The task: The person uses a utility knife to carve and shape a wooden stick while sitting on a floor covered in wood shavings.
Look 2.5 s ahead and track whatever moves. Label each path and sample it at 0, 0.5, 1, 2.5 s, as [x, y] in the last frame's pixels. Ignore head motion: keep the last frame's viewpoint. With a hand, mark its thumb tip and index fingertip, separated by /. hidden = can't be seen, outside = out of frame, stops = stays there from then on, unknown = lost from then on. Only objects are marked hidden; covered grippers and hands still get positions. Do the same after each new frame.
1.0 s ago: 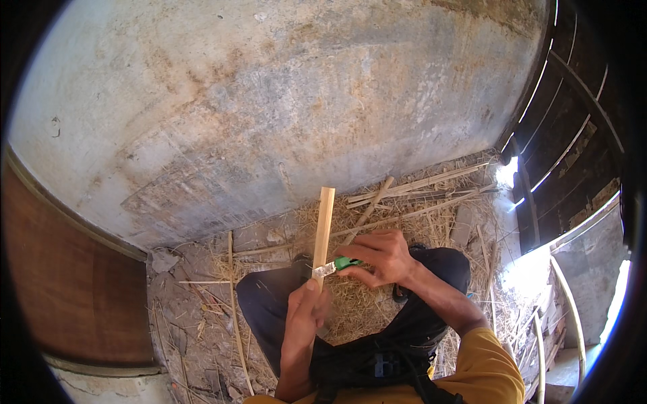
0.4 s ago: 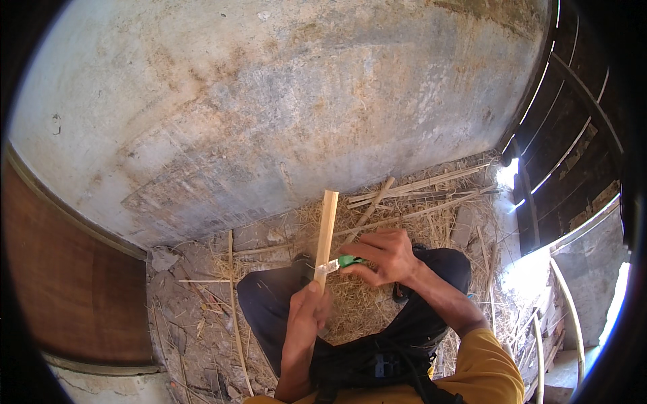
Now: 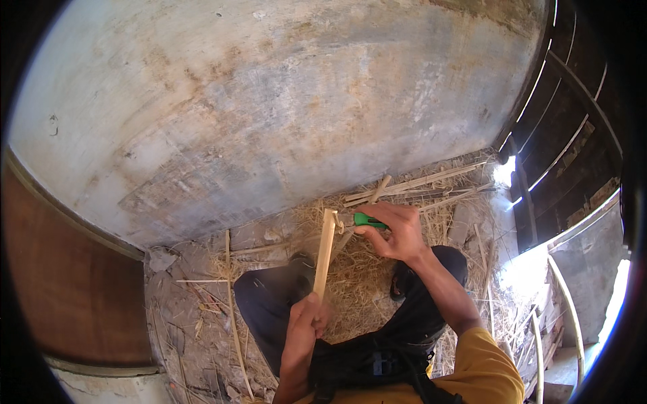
flat wooden stick: [323, 260] [313, 266] [315, 250] [317, 244]
green utility knife: [361, 219] [392, 175] [348, 247] [340, 259]
left hand: [311, 291]/[320, 318] [304, 299]/[314, 324] [310, 288]/[321, 304] [312, 283]/[326, 296]
right hand: [355, 228]/[357, 210] [390, 183]/[388, 181] [343, 262]/[346, 244] [334, 270]/[341, 250]

